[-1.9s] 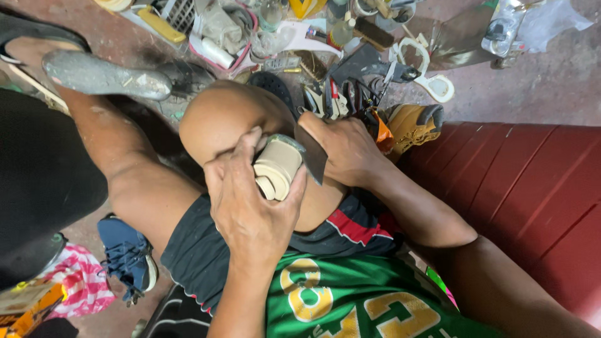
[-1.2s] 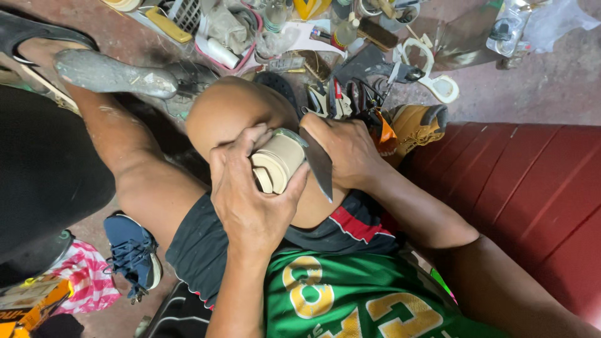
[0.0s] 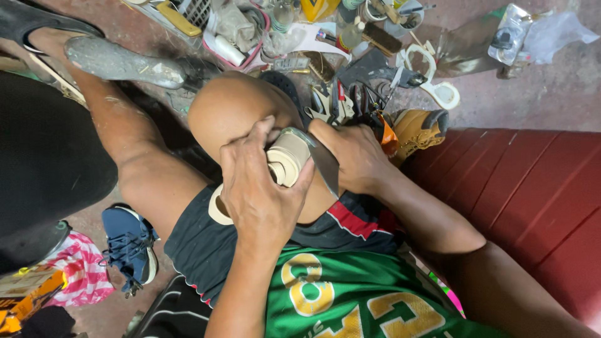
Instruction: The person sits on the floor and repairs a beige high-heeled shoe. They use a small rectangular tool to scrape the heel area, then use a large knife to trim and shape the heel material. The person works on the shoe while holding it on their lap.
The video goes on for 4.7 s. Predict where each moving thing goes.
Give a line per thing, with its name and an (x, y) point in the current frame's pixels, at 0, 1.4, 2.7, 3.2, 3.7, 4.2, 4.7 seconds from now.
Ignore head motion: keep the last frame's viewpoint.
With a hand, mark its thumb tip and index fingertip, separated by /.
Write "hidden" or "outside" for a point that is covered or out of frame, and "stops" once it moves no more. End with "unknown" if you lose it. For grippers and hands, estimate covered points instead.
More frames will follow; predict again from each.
beige high-heeled slingback shoe: (278, 169) (282, 176) (274, 187) (256, 197) (247, 198) (245, 197) (228, 192)
left hand: (308, 165)/(266, 117) (321, 176)/(275, 127) (316, 182)/(277, 143) (265, 240)/(301, 224) (282, 216)/(305, 190) (260, 205)/(292, 177) (287, 198)/(292, 173)
right hand: (314, 155)/(315, 134) (308, 160)/(315, 135) (312, 162)/(317, 142) (312, 159)/(319, 145) (312, 171)/(317, 151) (309, 174)/(313, 148) (311, 176)/(315, 148)

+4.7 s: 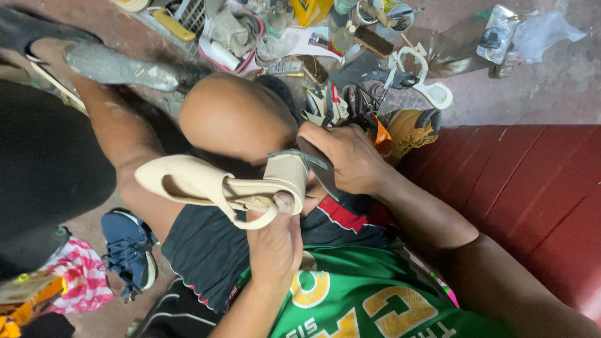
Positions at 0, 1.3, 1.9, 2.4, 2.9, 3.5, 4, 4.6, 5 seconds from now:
beige high-heeled slingback shoe: (224, 188) (231, 167) (216, 160) (213, 159) (210, 157) (206, 146) (206, 143) (204, 151) (203, 149)
large curved-blade knife: (319, 165) (323, 152) (335, 179) (322, 164) (332, 181) (315, 162) (324, 177) (310, 165) (328, 181)
left hand: (282, 193)/(287, 170) (294, 184)/(299, 165) (298, 196)/(302, 171) (296, 195)/(301, 172) (291, 201)/(300, 173) (288, 203)/(287, 166) (289, 208)/(287, 168) (280, 210)/(285, 170) (293, 207)/(287, 168)
right hand: (306, 173)/(309, 145) (313, 162)/(314, 133) (314, 174)/(319, 150) (305, 172)/(316, 140) (308, 180)/(319, 150) (304, 173)/(313, 145) (302, 190)/(311, 156) (300, 177)/(304, 149) (316, 181)/(304, 157)

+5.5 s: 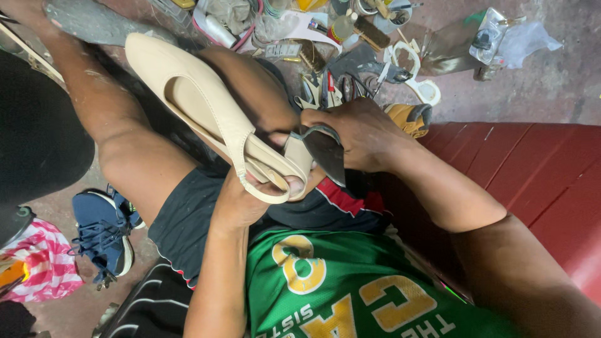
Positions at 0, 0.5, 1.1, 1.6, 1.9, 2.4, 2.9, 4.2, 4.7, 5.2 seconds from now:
beige high-heeled slingback shoe: (212, 115) (211, 112) (217, 109) (216, 109) (213, 111) (217, 121) (209, 131) (133, 170) (78, 163) (59, 208)
large curved-blade knife: (325, 153) (317, 143) (327, 161) (314, 149) (319, 162) (316, 138) (325, 143) (254, 114) (284, 116) (279, 141)
left hand: (302, 186)/(291, 143) (292, 180)/(296, 163) (296, 186)/(288, 145) (296, 184)/(286, 144) (292, 184)/(286, 147) (282, 199)/(294, 155) (269, 219)/(273, 162) (120, 202)/(149, 138) (52, 190)/(80, 122) (43, 236)/(65, 180)
right hand: (313, 157)/(314, 130) (314, 149)/(307, 119) (312, 159)/(312, 135) (304, 152)/(310, 129) (305, 160)/(305, 135) (305, 141)/(303, 135) (277, 159)/(281, 160) (229, 139)/(229, 144) (258, 140)/(255, 145) (253, 170)/(249, 172)

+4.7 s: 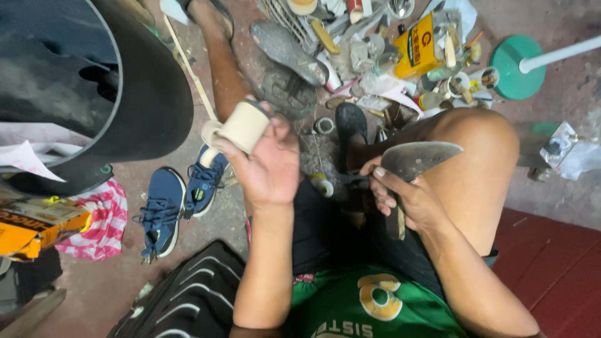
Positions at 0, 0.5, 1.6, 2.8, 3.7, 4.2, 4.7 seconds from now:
beige high-heeled slingback shoe: (235, 131) (190, 161) (170, 188) (227, 210) hidden hidden hidden
large curved-blade knife: (409, 161) (397, 179) (392, 182) (375, 187) (487, 121) (438, 144) (431, 147)
left hand: (209, 145)/(249, 100) (168, 179)/(204, 140) (227, 190)/(221, 183) (254, 240)/(239, 220) (250, 120)/(261, 129) (326, 123)/(320, 129) (335, 134)/(324, 133)
right hand: (378, 172)/(366, 174) (362, 195)/(351, 195) (351, 199)/(342, 197) (344, 202)/(335, 198) (471, 123)/(464, 116) (426, 142)/(427, 145) (428, 143)/(416, 150)

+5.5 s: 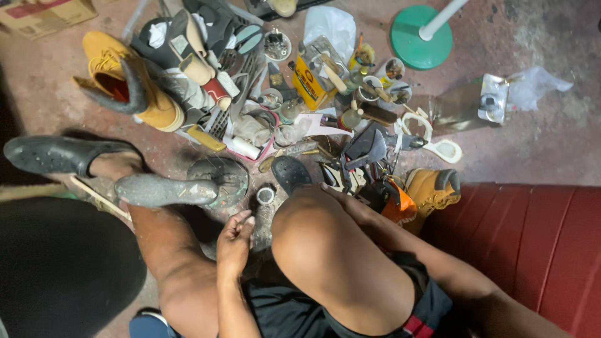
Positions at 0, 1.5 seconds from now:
right hand: (321, 183)/(300, 187) (307, 182)/(286, 195)

